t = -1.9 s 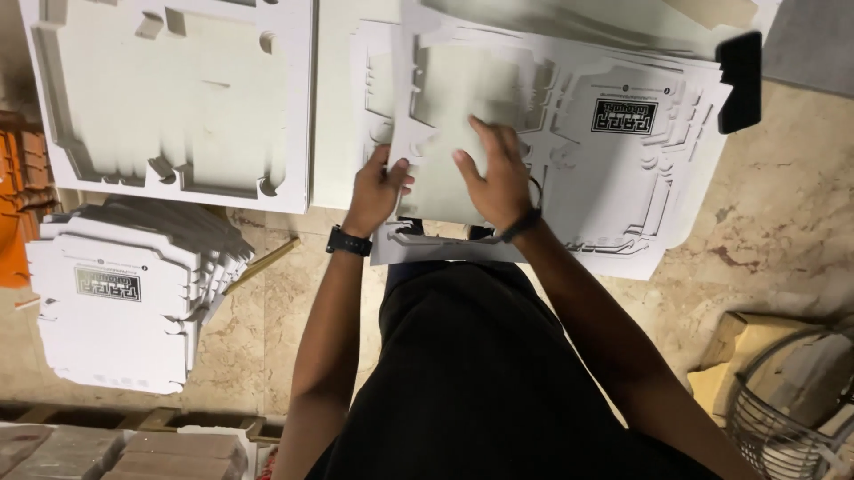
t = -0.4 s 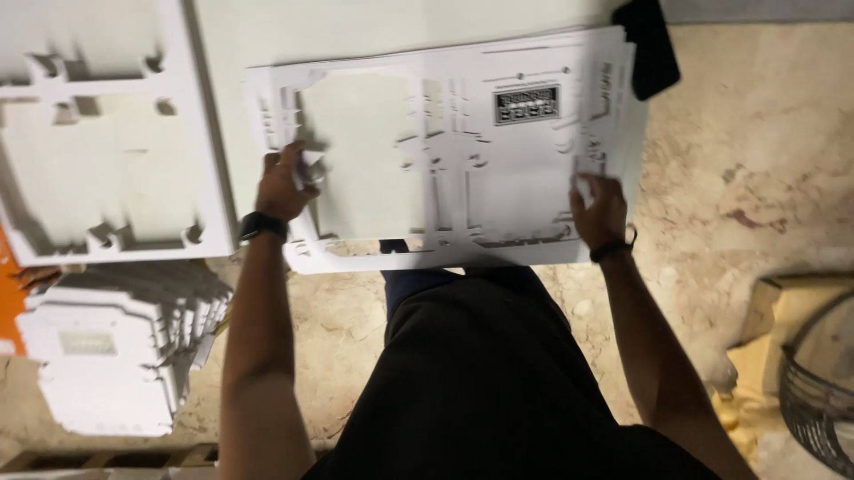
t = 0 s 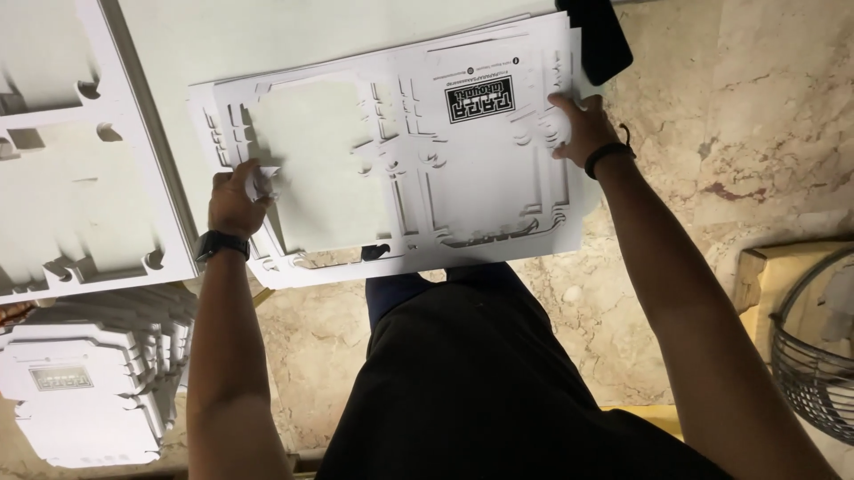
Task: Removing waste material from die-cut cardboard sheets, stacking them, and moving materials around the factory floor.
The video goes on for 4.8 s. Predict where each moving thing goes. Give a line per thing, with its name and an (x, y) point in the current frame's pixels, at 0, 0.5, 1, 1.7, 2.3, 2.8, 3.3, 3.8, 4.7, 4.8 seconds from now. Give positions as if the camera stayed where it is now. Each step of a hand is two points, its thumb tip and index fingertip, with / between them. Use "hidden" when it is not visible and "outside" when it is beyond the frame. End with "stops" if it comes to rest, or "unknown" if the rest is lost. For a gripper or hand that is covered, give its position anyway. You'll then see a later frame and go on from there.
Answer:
white cardboard waste frame: (398, 157) (405, 157) (407, 156) (403, 155) (408, 155) (414, 154) (418, 155) (476, 160) (483, 212) (481, 214)
left hand: (269, 202)/(257, 163) (266, 200)/(254, 165) (262, 203)/(252, 168) (263, 205)/(256, 170) (242, 218)/(239, 172) (276, 193)/(274, 156) (265, 194)/(262, 163) (246, 249)/(247, 192) (255, 255)/(277, 201) (241, 240)/(271, 196)
right hand: (556, 155)/(551, 101) (568, 149)/(565, 106) (572, 155)/(572, 111) (560, 156)/(564, 115) (580, 158)/(575, 115) (575, 157)/(569, 121) (573, 157)/(571, 111) (577, 161)/(572, 124) (616, 211)/(607, 173) (629, 225)/(620, 183)

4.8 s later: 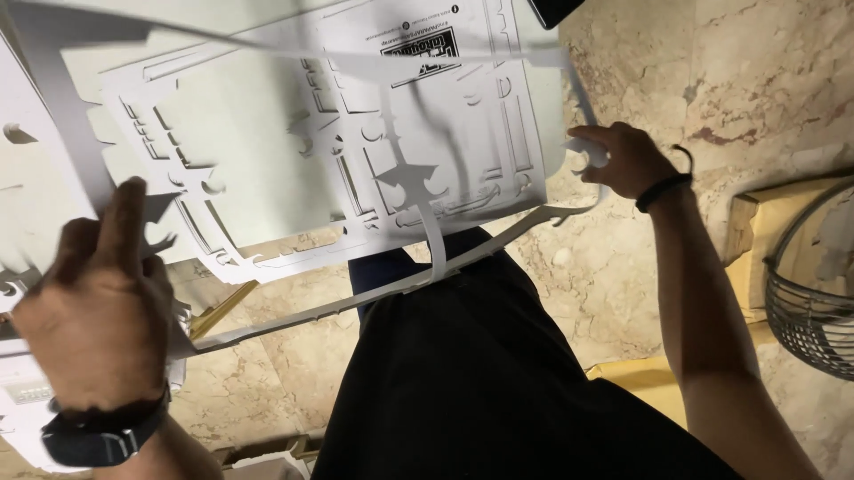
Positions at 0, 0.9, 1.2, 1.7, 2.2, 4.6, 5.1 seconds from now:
white cardboard waste frame: (408, 180) (324, 145) (331, 137) (319, 133) (357, 129) outside outside
left hand: (116, 234)/(138, 181) (1, 433)/(1, 338) (26, 386)/(32, 296) (83, 296)/(58, 222) (237, 208)/(211, 166) outside outside
right hand: (584, 178)/(572, 133) (508, 103)/(489, 53) (512, 103)/(499, 62) (522, 97)/(507, 57) (526, 106)/(512, 66) unknown

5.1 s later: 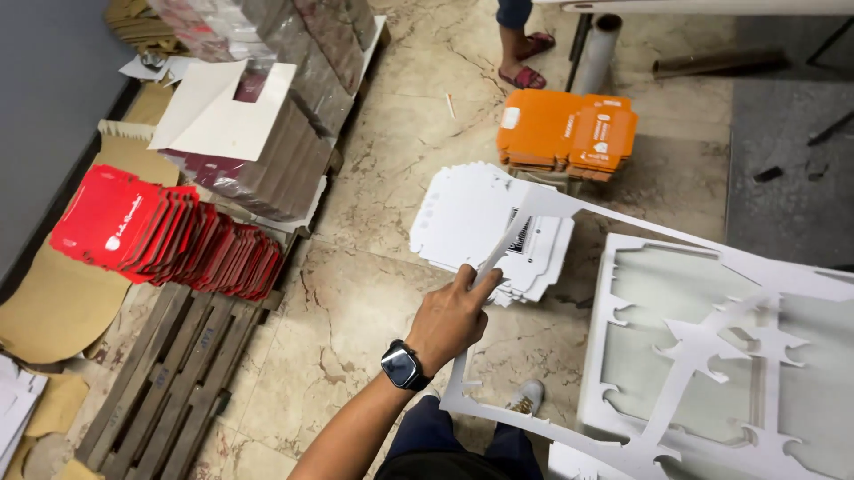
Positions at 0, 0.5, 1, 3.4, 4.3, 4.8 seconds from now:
white cardboard waste frame: (697, 347) (751, 352) (774, 344) (775, 342) (779, 370) (779, 370)
left hand: (473, 313)/(498, 275) (534, 322)/(555, 280) (598, 324)/(616, 287) (603, 330)/(604, 296) (615, 335)/(602, 278) outside

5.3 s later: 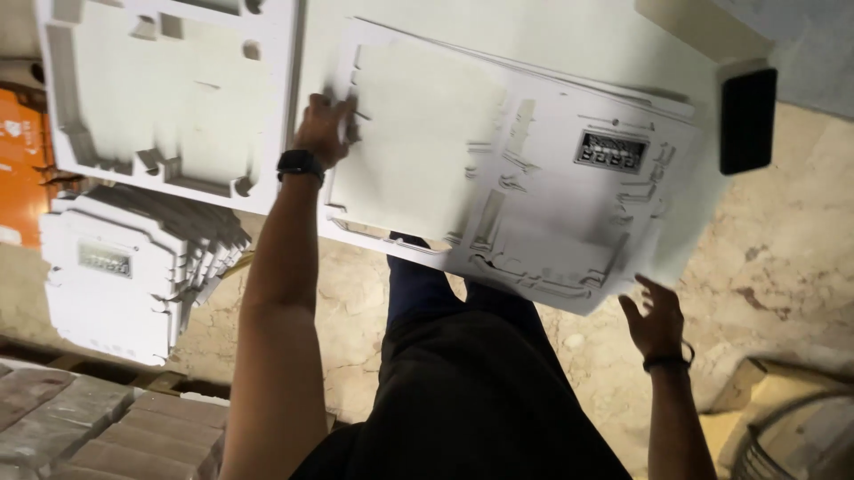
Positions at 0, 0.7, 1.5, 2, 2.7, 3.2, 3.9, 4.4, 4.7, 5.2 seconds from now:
bunch of white cardboard waste frames: (494, 163) (492, 167) (495, 169) (488, 193) (521, 227) (492, 158) (492, 161) (490, 167) (489, 176) (492, 173)
left hand: (345, 147)/(352, 104) (336, 150)/(343, 113) (336, 148)/(348, 113) (302, 184)/(317, 160) (258, 176)/(273, 136) (322, 168)/(327, 131) stops
right hand: (621, 298)/(638, 275) (621, 223)/(633, 192) (639, 225)/(646, 186) (645, 243)/(661, 207) (692, 225)/(708, 175) (642, 200)/(657, 160) (646, 207)/(661, 172) (638, 216)/(654, 178) (644, 222)/(667, 186) (654, 219)/(674, 178)

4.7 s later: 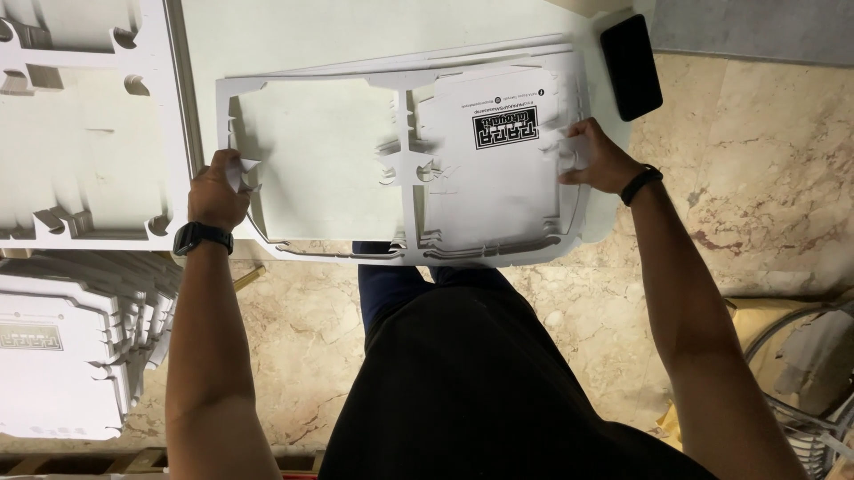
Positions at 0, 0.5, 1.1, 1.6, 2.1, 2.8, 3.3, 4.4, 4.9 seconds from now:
bunch of white cardboard waste frames: (407, 163) (409, 160) (400, 154) (403, 148) (402, 149) (414, 163) (440, 207) (252, 206) outside
left hand: (243, 191)/(236, 156) (244, 190)/(238, 158) (249, 188)/(248, 161) (247, 190)/(242, 162) (242, 189)/(238, 160) (201, 228)/(201, 178) unknown
right hand: (560, 176)/(572, 138) (567, 170)/(575, 128) (587, 155)/(574, 110) (549, 143)/(546, 104) (549, 152)/(547, 111) (572, 171)/(571, 125) (694, 189)/(719, 132) (561, 27)/outside outside

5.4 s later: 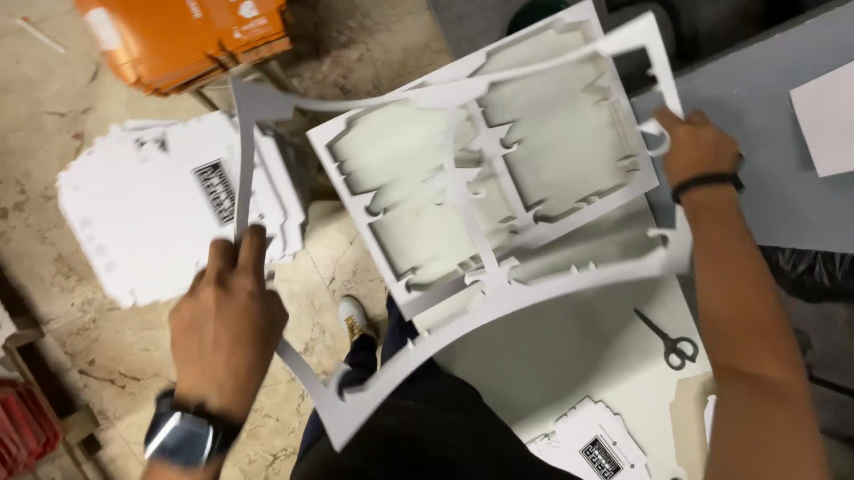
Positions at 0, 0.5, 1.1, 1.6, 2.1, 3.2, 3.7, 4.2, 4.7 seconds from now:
bunch of white cardboard waste frames: (456, 184) (499, 121) (495, 133) (489, 144) (489, 143) hidden (495, 193) hidden hidden
small stack of white printed box blanks: (584, 451) (584, 451) (584, 451) (584, 451) (584, 451) (584, 451) (537, 454) (518, 417) outside
left hand: (241, 280)/(256, 232) (358, 253)/(356, 198) (376, 243)/(364, 206) (367, 230)/(354, 194) (374, 223)/(356, 196) (315, 390)/(298, 354) (423, 438)/(419, 412) (488, 442)/(454, 416) outside
right hand: (692, 148)/(659, 123) (625, 108)/(609, 76) (618, 112)/(598, 78) (604, 118)/(596, 81) unknown

